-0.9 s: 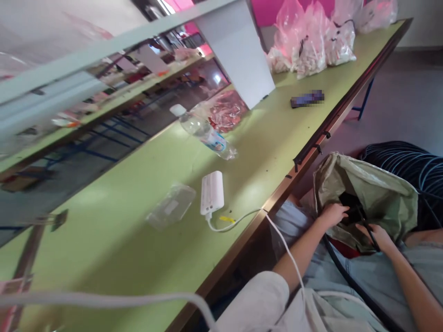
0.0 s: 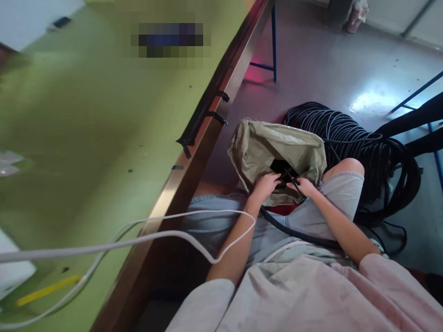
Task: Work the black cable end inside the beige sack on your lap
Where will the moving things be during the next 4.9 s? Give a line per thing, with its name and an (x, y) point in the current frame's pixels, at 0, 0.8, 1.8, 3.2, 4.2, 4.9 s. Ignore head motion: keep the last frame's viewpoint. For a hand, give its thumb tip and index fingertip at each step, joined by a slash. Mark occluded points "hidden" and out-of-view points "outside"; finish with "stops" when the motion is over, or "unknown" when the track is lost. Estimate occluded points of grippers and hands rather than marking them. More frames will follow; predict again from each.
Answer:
black cable: (282, 174) (283, 176) (280, 175) (280, 169) (283, 171) (274, 165)
left hand: (280, 181)/(282, 175) (280, 178)/(282, 182) (280, 174)/(283, 182) (275, 171)/(276, 166) (279, 174)/(282, 171) (272, 173)/(272, 167)

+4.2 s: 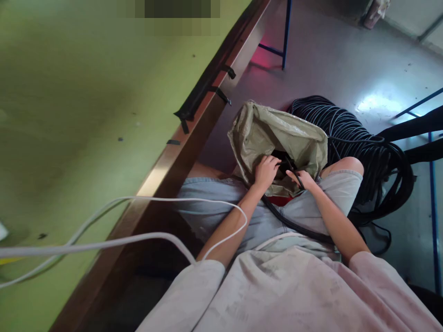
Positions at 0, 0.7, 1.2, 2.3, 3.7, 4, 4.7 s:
black cable: (282, 163) (274, 155) (279, 163) (282, 165) (284, 165) (279, 163) (280, 161)
left hand: (277, 166)/(281, 162) (270, 163)/(271, 158) (274, 169)/(276, 163) (277, 168)/(279, 164) unknown

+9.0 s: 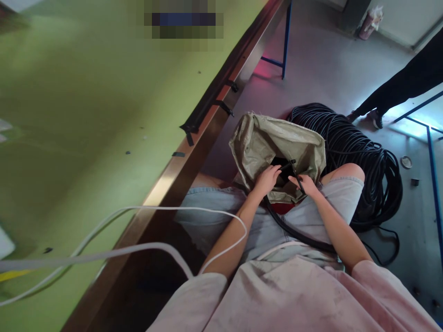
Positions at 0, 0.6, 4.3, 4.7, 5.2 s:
black cable: (284, 167) (284, 168) (275, 171) (274, 168) (277, 169)
left hand: (279, 171)/(281, 167) (279, 172)/(281, 168) (272, 175)/(272, 173) (271, 172)/(271, 169) (273, 173)/(274, 167)

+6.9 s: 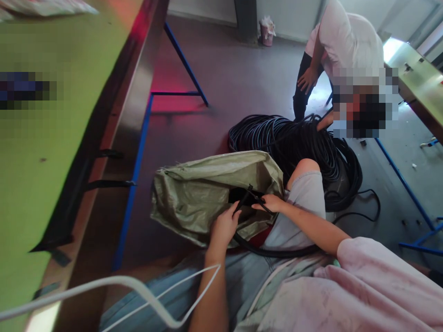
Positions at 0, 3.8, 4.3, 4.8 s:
black cable: (242, 201) (215, 221) (225, 219) (227, 208)
beige woven sack: (217, 195) (215, 210) hidden hidden
left hand: (238, 211)/(238, 201) (225, 224)/(223, 224) (236, 225)/(234, 224) (234, 220)/(233, 216)
right hand: (250, 208)/(261, 208) (239, 189)/(236, 186) unknown

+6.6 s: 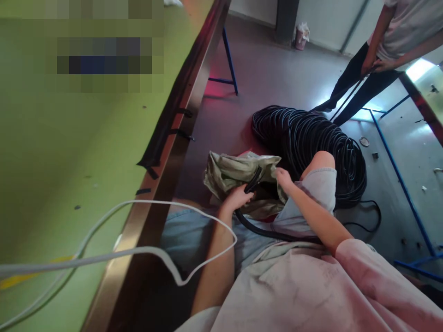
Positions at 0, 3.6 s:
right hand: (277, 172)/(272, 172) (282, 185)/(277, 178)

